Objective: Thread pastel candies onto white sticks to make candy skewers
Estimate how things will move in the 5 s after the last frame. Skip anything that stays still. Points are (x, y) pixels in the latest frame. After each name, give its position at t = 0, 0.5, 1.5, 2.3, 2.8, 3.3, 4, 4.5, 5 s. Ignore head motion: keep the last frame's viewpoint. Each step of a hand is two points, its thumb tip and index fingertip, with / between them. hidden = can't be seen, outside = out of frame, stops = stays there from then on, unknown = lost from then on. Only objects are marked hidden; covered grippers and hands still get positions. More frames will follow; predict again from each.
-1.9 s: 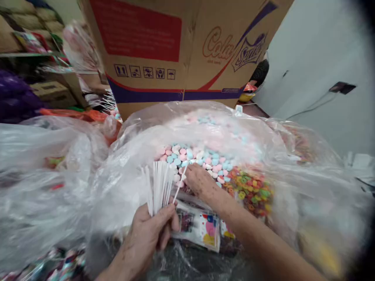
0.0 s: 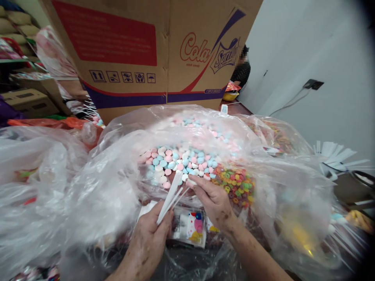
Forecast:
bundle of white sticks: (170, 197) (169, 196) (171, 199) (184, 205) (156, 194) (145, 193) (148, 194) (153, 192) (168, 198)
white skewer stick: (178, 201) (176, 202) (186, 196) (192, 207) (178, 191) (166, 186) (168, 188) (172, 187) (181, 194)
pink and white candy pair: (190, 183) (181, 198) (182, 201) (191, 210) (174, 196) (162, 194) (165, 194) (169, 194) (178, 201)
red ring candy: hidden hidden hidden (200, 198) (179, 189) (167, 184) (169, 186) (174, 185) (182, 192)
left hand: (173, 210)/(171, 228) (177, 209)/(172, 226) (179, 211)/(178, 227) (184, 217)/(184, 231) (171, 208)/(168, 233) (160, 204)/(158, 228) (162, 206)/(160, 229) (167, 206)/(163, 228) unknown
right hand: (192, 187)/(187, 177) (188, 203)/(177, 188) (207, 193)/(203, 197) (201, 203)/(201, 196) (200, 176)/(196, 172) (194, 175)/(188, 177) (196, 190)/(191, 191) (203, 185)/(200, 188) (201, 189)/(197, 190)

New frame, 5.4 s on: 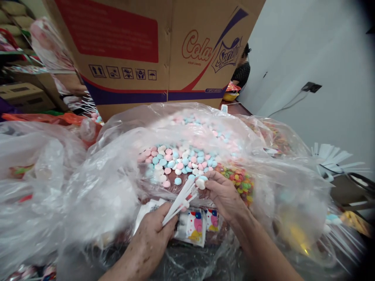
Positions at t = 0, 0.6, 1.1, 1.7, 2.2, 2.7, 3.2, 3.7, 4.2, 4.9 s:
bundle of white sticks: (179, 201) (178, 200) (174, 201) (170, 195) (173, 200) (188, 209) (187, 208) (178, 208) (127, 192) (132, 193)
white skewer stick: (188, 199) (187, 199) (186, 197) (186, 192) (188, 198) (199, 209) (196, 207) (187, 210) (152, 185) (156, 187)
pink and white candy pair: (185, 205) (184, 205) (183, 203) (182, 198) (184, 204) (195, 214) (193, 212) (184, 216) (148, 192) (152, 194)
red ring candy: (189, 197) (188, 198) (186, 196) (186, 192) (188, 196) (199, 208) (197, 206) (175, 196) (152, 185) (156, 187)
blue and white candy pair: (202, 182) (197, 183) (193, 188) (190, 184) (193, 189) (205, 202) (202, 201) (192, 206) (155, 177) (160, 179)
yellow ring candy: hidden hidden hidden hidden hidden (214, 189) (209, 193) (196, 200) (159, 168) (164, 170)
left hand: (176, 214)/(179, 225) (179, 211)/(180, 222) (177, 213)/(172, 233) (178, 209)/(174, 231) (180, 213)/(177, 234) (187, 219)/(184, 237) (184, 219)/(188, 232) (179, 222)/(173, 246) (149, 201)/(145, 223) (153, 203)/(149, 226)
right hand: (204, 182)/(206, 179) (198, 185)/(195, 177) (198, 193)/(188, 180) (225, 186)/(218, 181) (231, 195)/(226, 195) (215, 190)/(211, 185) (216, 196)/(208, 192) (201, 203)/(196, 203) (181, 181)/(174, 181) (185, 188)/(184, 191)

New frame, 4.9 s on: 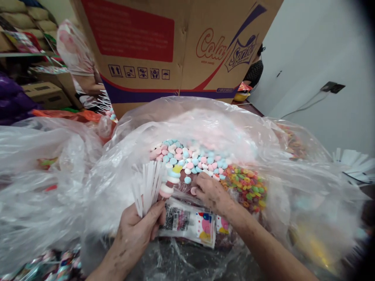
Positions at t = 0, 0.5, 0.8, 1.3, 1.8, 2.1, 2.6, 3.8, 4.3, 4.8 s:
bundle of white sticks: (147, 190) (154, 192) (157, 192) (160, 194) (160, 193) (160, 193) (159, 192) (174, 199) (184, 202) (183, 202)
white skewer stick: (169, 185) (174, 189) (177, 190) (178, 191) (179, 191) (179, 191) (178, 190) (186, 198) (192, 204) (192, 202)
pink and white candy pair: (166, 191) (171, 195) (173, 196) (175, 198) (176, 198) (176, 197) (174, 196) (182, 205) (188, 210) (189, 208)
red ring candy: (169, 185) (175, 189) (177, 190) (178, 191) (179, 190) (179, 190) (178, 189) (187, 198) (193, 204) (193, 202)
blue and white candy pair: (173, 177) (178, 181) (181, 182) (182, 183) (183, 183) (183, 182) (182, 182) (191, 191) (198, 198) (198, 196)
yellow ring candy: (177, 169) (182, 173) (185, 174) (187, 176) (188, 176) (189, 175) (187, 174) (197, 185) (203, 193) (202, 192)
pink and blue candy pair: hidden hidden hidden hidden hidden hidden (199, 190) (207, 185) stops
left hand: (166, 201)/(163, 223) (168, 204)/(166, 228) (171, 205)/(167, 228) (172, 206)/(168, 228) (174, 206)/(169, 228) (174, 206)/(169, 228) (174, 205)/(169, 227) (176, 213)/(171, 234) (182, 216)/(187, 217) (183, 213)/(187, 219)
right hand: (195, 188)/(194, 191) (195, 180)/(191, 179) (197, 190)/(191, 188) (196, 190)/(191, 192) (197, 187)/(193, 187) (206, 177)/(200, 177) (202, 193)/(198, 197) (204, 187)/(201, 184) (208, 187)/(204, 181) (205, 190)/(198, 181)

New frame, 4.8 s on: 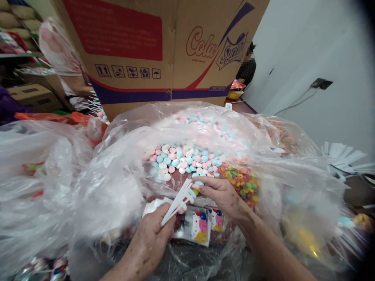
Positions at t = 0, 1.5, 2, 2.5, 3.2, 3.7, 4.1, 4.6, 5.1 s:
bundle of white sticks: (176, 201) hidden hidden (174, 186) (169, 194) (163, 193) (164, 193) (168, 193) (171, 194)
white skewer stick: (185, 201) (278, 201) hidden hidden hidden hidden hidden hidden hidden
white skewer stick: hidden hidden hidden (194, 187) (188, 194) (187, 192) (186, 191) (189, 195) (192, 194)
pink and white candy pair: (182, 208) (277, 209) hidden hidden hidden hidden hidden hidden hidden
blue and white candy pair: (191, 195) (281, 191) hidden hidden hidden hidden hidden hidden hidden
yellow ring candy: (195, 190) (284, 184) hidden hidden hidden hidden hidden hidden hidden
pink and blue candy pair: (199, 185) (286, 176) hidden hidden hidden hidden hidden hidden hidden
right hand: (197, 188)/(191, 180) (279, 198)/(270, 164) (341, 196)/(328, 183) (288, 197)/(284, 188) (215, 180)/(211, 184) (215, 181)/(209, 180) (216, 182)/(211, 184) (209, 187)/(208, 189) (215, 179)/(211, 179)

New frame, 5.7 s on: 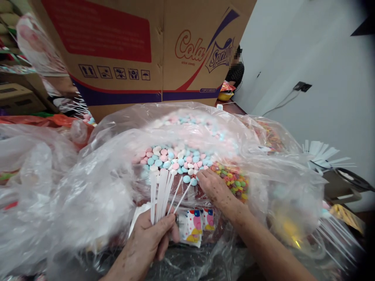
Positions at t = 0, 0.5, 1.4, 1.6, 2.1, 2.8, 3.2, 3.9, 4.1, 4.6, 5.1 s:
bundle of white sticks: (161, 197) (173, 199) (173, 198) (173, 203) (166, 194) (166, 198) (167, 200) (179, 201) (179, 200) (170, 196) (171, 200)
pink and blue candy pair: hidden (201, 177) (196, 184) (193, 186) (182, 191) (182, 196) (182, 199) (189, 197) (190, 198) (184, 200) (185, 200)
orange ring candy: hidden hidden hidden hidden hidden hidden hidden (199, 184) (196, 189) (189, 194) (190, 194)
left hand: (178, 212)/(177, 237) (176, 214)/(175, 231) (177, 212)/(175, 235) (178, 215)/(177, 233) (174, 209)/(174, 228) (176, 213)/(172, 231) (173, 214)/(176, 226) (176, 213)/(183, 212) (178, 212)/(183, 216) (176, 212)/(174, 231) (175, 213)/(171, 235)
right hand: (201, 179)/(197, 182) (202, 177)/(200, 173) (199, 188)/(191, 177) (199, 192)/(191, 179) (209, 177)/(202, 174) (205, 177)/(203, 182) (206, 180)/(204, 185) (201, 188)/(199, 180) (202, 192)/(196, 188) (196, 202)/(185, 192) (218, 184)/(212, 180)

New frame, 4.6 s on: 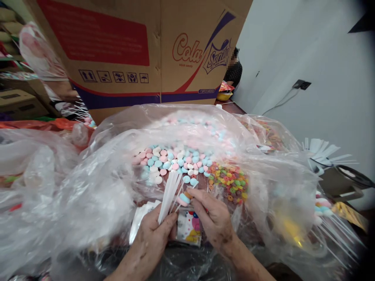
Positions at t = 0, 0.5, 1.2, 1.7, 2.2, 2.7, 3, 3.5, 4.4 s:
bundle of white sticks: (169, 196) (171, 199) (157, 197) (157, 196) (169, 195) (179, 199) (179, 201) (164, 202) (148, 197)
white skewer stick: (182, 201) (184, 200) (178, 195) (179, 195) (184, 195) (190, 202) (190, 205) (182, 205) (169, 196)
pink and blue candy pair: (183, 200) (184, 199) (178, 195) (179, 194) (185, 195) (190, 202) (190, 205) (182, 205) (169, 196)
orange ring candy: (188, 194) (189, 194) (182, 189) (182, 189) (188, 190) (195, 197) (194, 200) (186, 200) (172, 190)
orange ring candy: hidden hidden hidden hidden hidden (205, 186) (205, 191) (188, 197) (174, 188)
left hand: (176, 212)/(174, 231) (175, 213)/(171, 234) (171, 211)/(168, 234) (173, 211)/(169, 234) (178, 210)/(174, 233) (180, 213)/(177, 231) (180, 216)/(174, 239) (173, 218)/(166, 247) (162, 211)/(157, 237)
right hand: (195, 201)/(184, 192) (217, 183)/(211, 179) (227, 201)/(223, 203) (228, 209)/(228, 218) (213, 186)/(210, 186) (208, 186)/(204, 182) (206, 190)/(202, 187) (202, 182)/(197, 177) (192, 172)/(187, 171)

